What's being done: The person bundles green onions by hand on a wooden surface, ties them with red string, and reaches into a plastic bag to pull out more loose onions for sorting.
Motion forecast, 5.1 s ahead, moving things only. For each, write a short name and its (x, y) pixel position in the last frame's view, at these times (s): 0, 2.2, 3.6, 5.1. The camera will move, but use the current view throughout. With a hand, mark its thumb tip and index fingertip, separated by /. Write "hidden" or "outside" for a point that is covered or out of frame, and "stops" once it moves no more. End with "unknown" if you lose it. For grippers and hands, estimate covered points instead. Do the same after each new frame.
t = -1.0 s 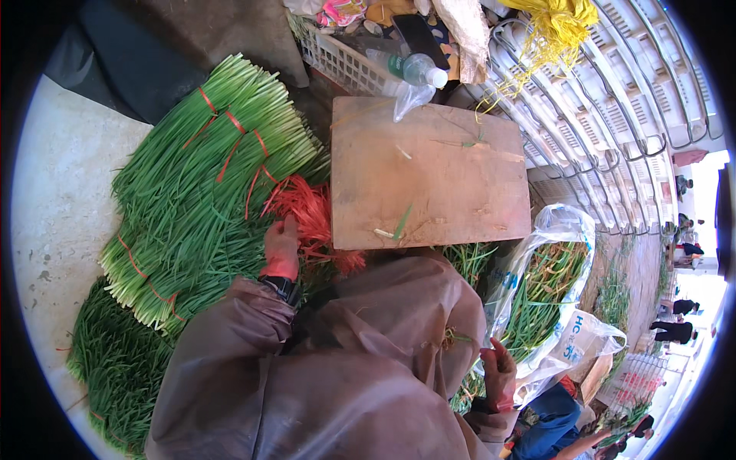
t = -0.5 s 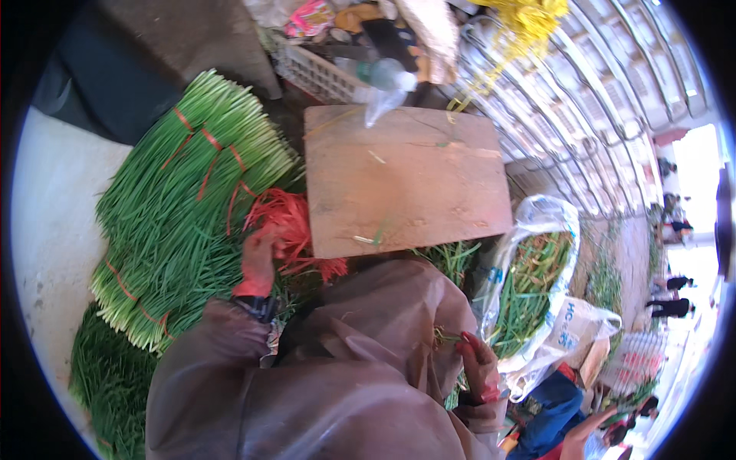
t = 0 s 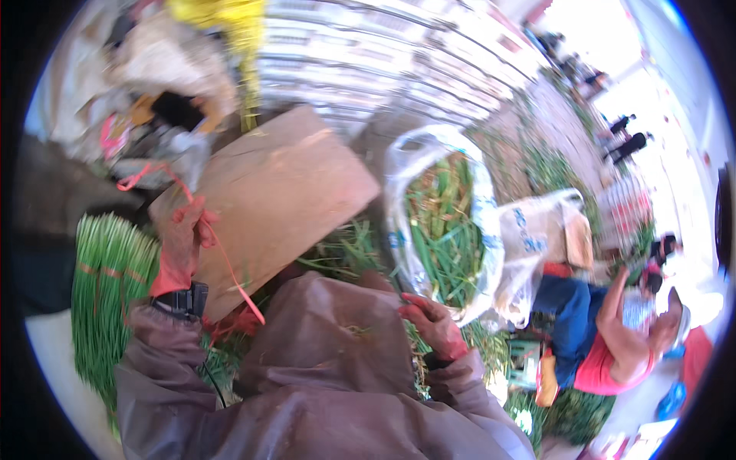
red string: (201, 219) (255, 221) stops
bunch of green onions: hidden (381, 237) (416, 234) (384, 236)
left hand: (190, 206)/(196, 227) (371, 197)/(368, 194) (412, 223)/(393, 208) (384, 230)/(383, 224)
right hand: (409, 309)/(405, 298) (374, 263)/(383, 261) (411, 275)/(403, 259) (403, 228)/(409, 213)

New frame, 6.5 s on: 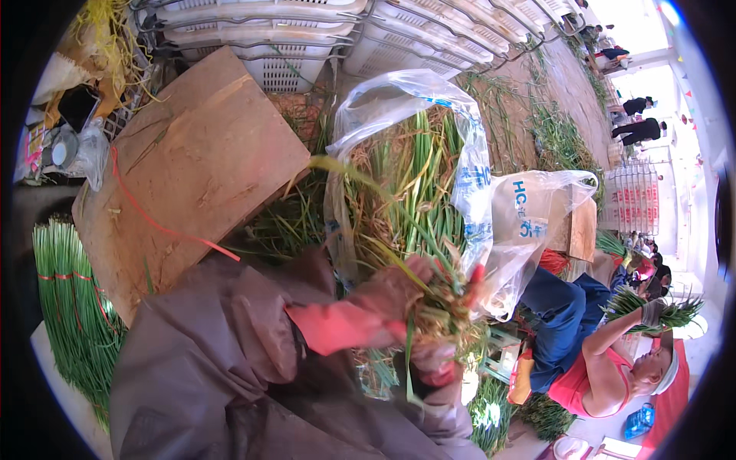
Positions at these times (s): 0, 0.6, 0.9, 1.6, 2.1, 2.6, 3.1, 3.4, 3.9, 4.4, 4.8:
bunch of green onions: (439, 310) (570, 262) (427, 245) (393, 300) (401, 299) (400, 294) (392, 267) (336, 266) (338, 251) (65, 89) (186, 88)
left hand: (425, 335)/(442, 275) (299, 275)/(306, 254) (353, 365)/(373, 330) (356, 352)/(381, 337) (348, 377)/(377, 338) (328, 384)/(355, 333) (310, 376)/(355, 314) (274, 320)/(333, 296) (290, 298)/(326, 273) (231, 96)/(272, 80) (211, 56)/(235, 47)

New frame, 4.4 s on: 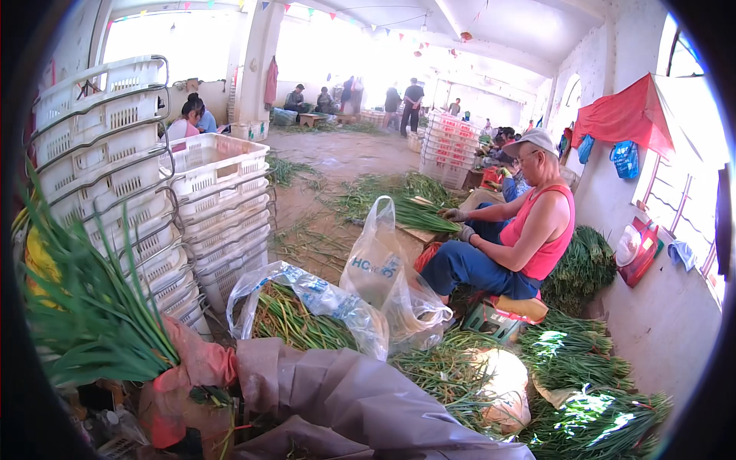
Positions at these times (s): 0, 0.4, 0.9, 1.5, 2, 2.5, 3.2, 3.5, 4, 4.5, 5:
bunch of green onions: (132, 351) (167, 347) (190, 377) (223, 438) outside (222, 447) (248, 434) (253, 437) (245, 428) (259, 427) (233, 418)
left hand: (181, 344)/(188, 333) (160, 341)/(164, 333) (128, 369)/(130, 353) (138, 426)/(136, 411) unknown
right hand: (162, 390)/(129, 307) (166, 357)/(149, 313) (251, 360)/(228, 345) (374, 457)/outside (397, 431)/(389, 406) (372, 431)/(364, 430) (360, 409)/(350, 410) (418, 398)/(417, 400) (378, 404)/(361, 372) (367, 404)/(361, 401) (431, 412)/(430, 388)

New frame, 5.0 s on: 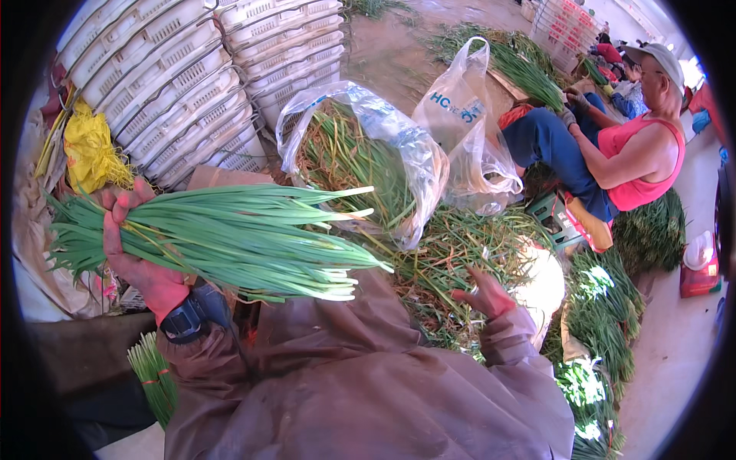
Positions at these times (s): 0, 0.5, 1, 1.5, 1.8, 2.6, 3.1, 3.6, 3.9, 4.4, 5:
bunch of green onions: (213, 239) (173, 237) (208, 217) (253, 211) (252, 170) (263, 148) (224, 169) (199, 167) (208, 180) (201, 207) (206, 215)
left hand: (114, 214)/(117, 199) (101, 213)/(103, 183) (173, 180)/(187, 149) (239, 188)/(249, 157) (291, 191)/(304, 158) (249, 89)/(248, 78) (195, 103)/(201, 94) (123, 121)/(135, 105) (96, 148)/(105, 124) (87, 183)/(88, 169) (91, 183)/(91, 167)
right hand: (454, 293)/(466, 264) (491, 219)/(483, 219) (394, 182)/(364, 148) (356, 249)/(332, 164) (321, 121)/(328, 66) (334, 268)/(351, 210) (439, 240)/(433, 247) (391, 256)/(418, 195) (359, 249)/(332, 242) (462, 278)/(466, 256) (400, 240)/(394, 230)

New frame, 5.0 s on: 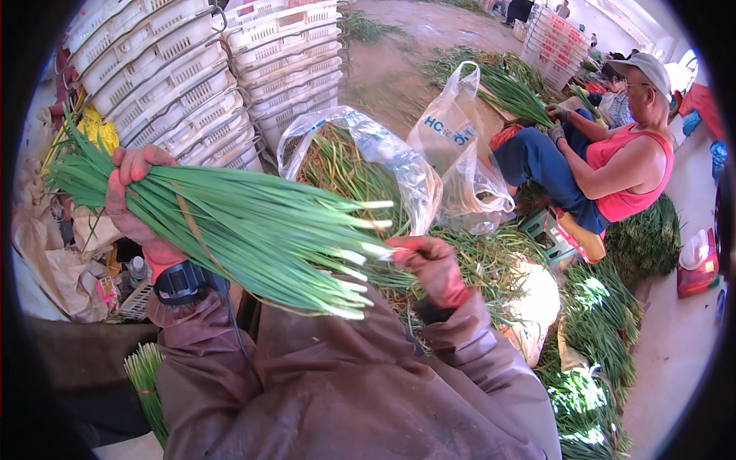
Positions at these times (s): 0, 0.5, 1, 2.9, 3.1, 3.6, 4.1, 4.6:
bunch of green onions: (224, 221) (223, 222) (211, 225) (226, 177) (221, 181) (206, 198) (220, 198) (214, 189)
left hand: (114, 178)/(115, 163) (102, 188)/(105, 183) (93, 196)/(94, 188) (172, 109)/(180, 103) (168, 117)/(177, 107) (138, 145)/(148, 130) (142, 131)/(154, 110) (152, 121)/(158, 114)
right hand: (403, 254)/(397, 245) (387, 301)/(382, 289) (496, 296)/(493, 293) (373, 260)/(370, 258) (371, 269)/(370, 267) (485, 298)/(490, 295) (360, 297)/(352, 280) (484, 320)/(484, 326)

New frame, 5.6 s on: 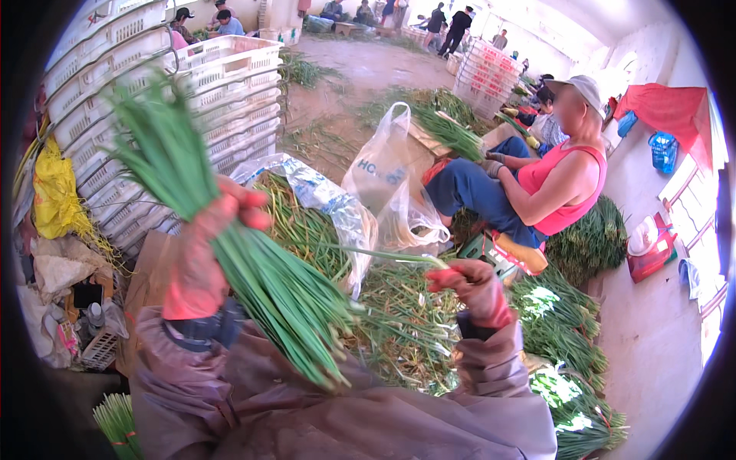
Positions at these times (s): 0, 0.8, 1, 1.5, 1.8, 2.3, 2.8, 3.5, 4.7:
bunch of green onions: (236, 247) (403, 212) (322, 298) (230, 295) (255, 351) (272, 356) (284, 358) (265, 358) (271, 361)
left hand: (230, 200)/(243, 191) (287, 310)/(301, 256) (277, 276)/(322, 249) (228, 362)/(237, 335) (260, 418)/(272, 395) (268, 419)/(279, 393) (280, 417)/(289, 391) (263, 413)/(272, 388) (275, 409)/(271, 390)
right hand: (440, 283)/(435, 282) (362, 200)/(385, 166) (329, 260)/(318, 230) (285, 319)/(280, 278) (311, 350)/(294, 337) (390, 309)/(385, 287) (363, 316)/(357, 309) (295, 337)/(285, 325) (401, 283)/(393, 287)

